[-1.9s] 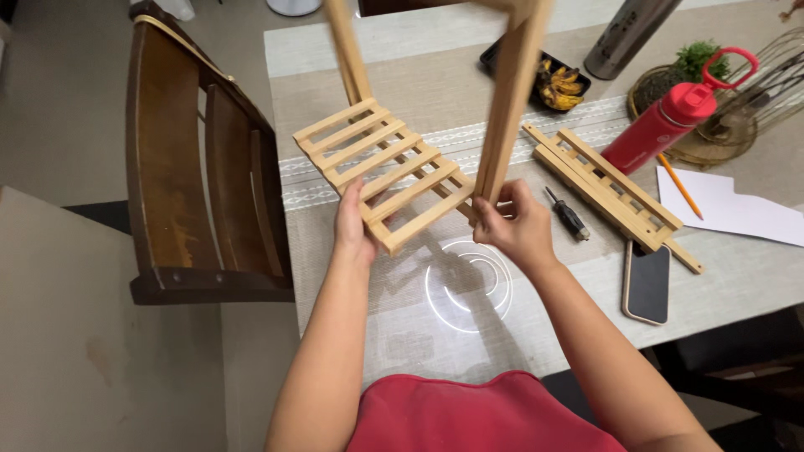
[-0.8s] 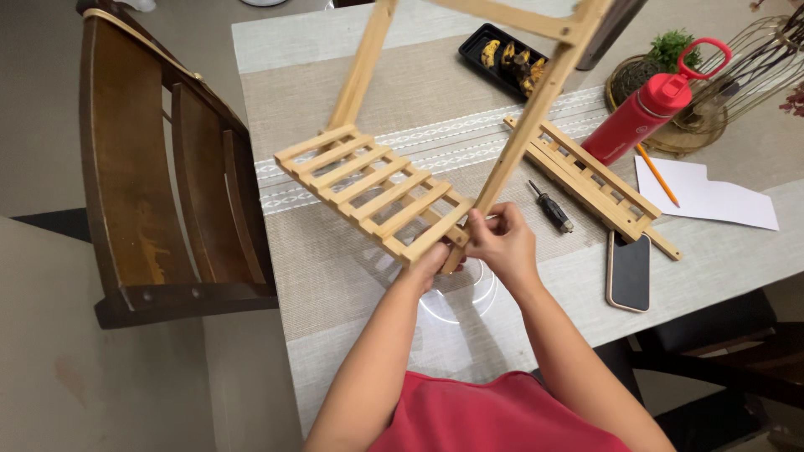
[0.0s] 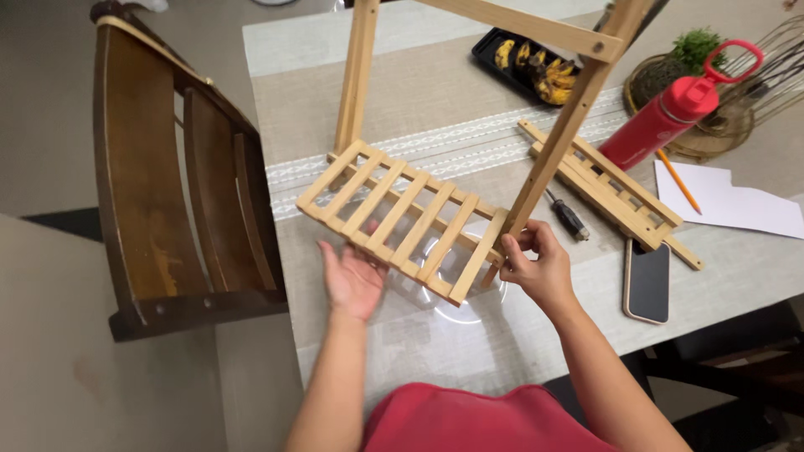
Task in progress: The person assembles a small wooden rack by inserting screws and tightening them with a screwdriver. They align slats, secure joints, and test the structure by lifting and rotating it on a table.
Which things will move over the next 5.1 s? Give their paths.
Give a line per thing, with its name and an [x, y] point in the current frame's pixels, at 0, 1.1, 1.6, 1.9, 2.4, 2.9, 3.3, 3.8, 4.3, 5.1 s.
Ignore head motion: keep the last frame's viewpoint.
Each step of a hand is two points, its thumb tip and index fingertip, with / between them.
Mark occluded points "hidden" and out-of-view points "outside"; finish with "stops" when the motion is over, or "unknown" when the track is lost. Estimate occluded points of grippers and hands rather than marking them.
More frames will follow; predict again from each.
wooden rack frame with slatted shelf: [415, 207] [354, 245] [353, 258] [345, 256] [362, 251] [383, 227] [393, 200] [394, 202] [426, 204] [442, 210]
left hand: [329, 237]/[364, 224] [349, 219]/[358, 215] [342, 232]/[359, 219] [337, 231]/[352, 223] [345, 232]/[356, 223] [335, 229]/[362, 226] [336, 195]/[365, 200] [339, 163]/[276, 149] [473, 79]/[491, 27] [494, 93]/[503, 48]
right hand: [504, 236]/[515, 223] [500, 232]/[473, 208] [414, 197]/[404, 194] [379, 223]/[368, 237] [381, 229]/[376, 237] [398, 214]/[398, 213] [432, 175]/[426, 186] [430, 178]/[425, 189] [450, 170]/[442, 182] [452, 182]/[444, 185]

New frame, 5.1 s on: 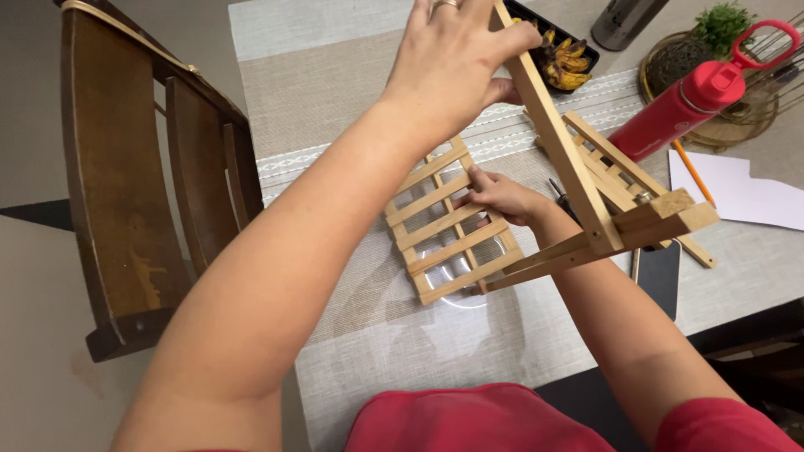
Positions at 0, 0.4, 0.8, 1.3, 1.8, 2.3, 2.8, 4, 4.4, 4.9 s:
wooden rack frame with slatted shelf: [455, 216] [451, 226] [444, 198] [441, 200] [432, 214] [414, 206] [414, 203] [412, 201] [414, 201] [413, 216]
left hand: [520, 92]/[533, 40] [518, 104]/[543, 45] [426, 93]/[435, 71] [397, 224]/[408, 228] [391, 249]/[397, 247] [397, 248]/[398, 245] [412, 244]/[408, 243] [414, 245]/[411, 243] [421, 246]/[377, 244] [480, 172]/[483, 148]
right hand: [465, 183]/[456, 183] [466, 193]/[450, 188] [461, 194]/[461, 201] [461, 201]/[463, 200] [518, 147]/[486, 149] [551, 201]/[572, 143] [559, 162]/[581, 147] [546, 150]/[581, 117] [551, 157]/[577, 115] [645, 106]/[640, 80]

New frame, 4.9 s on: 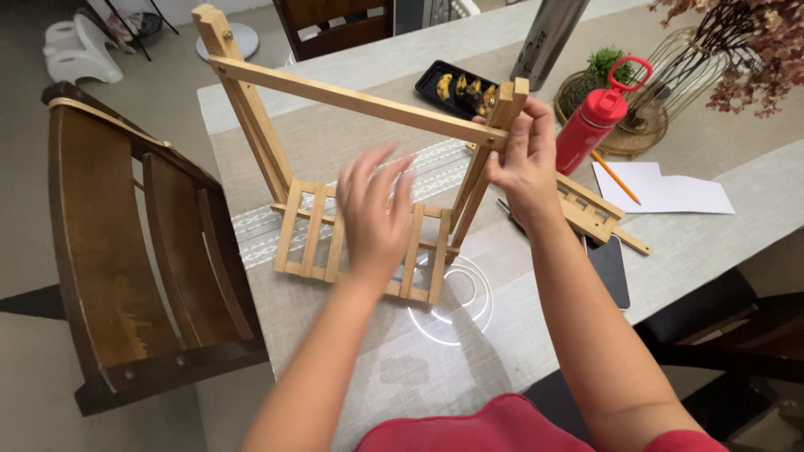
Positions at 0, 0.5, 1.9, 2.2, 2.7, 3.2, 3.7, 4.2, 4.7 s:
wooden rack frame with slatted shelf: [364, 229] [383, 227] [376, 237] [371, 239] [374, 243] [371, 244] [381, 288] [375, 315] [381, 317]
left hand: [409, 180]/[409, 162] [483, 103]/[482, 95] [441, 168]/[418, 168] [373, 217]/[369, 190] [375, 223]/[373, 208] [367, 218]/[365, 201] [316, 230]/[316, 219] [306, 284]/[285, 273] [288, 346]/[300, 313]
right hand: [517, 117]/[512, 102] [507, 120]/[507, 108] [460, 178]/[473, 157] [464, 186]/[477, 163] [475, 188]/[488, 173] [471, 186]/[480, 158] [468, 185]/[475, 185] [449, 213]/[454, 213] [457, 211]/[453, 219]

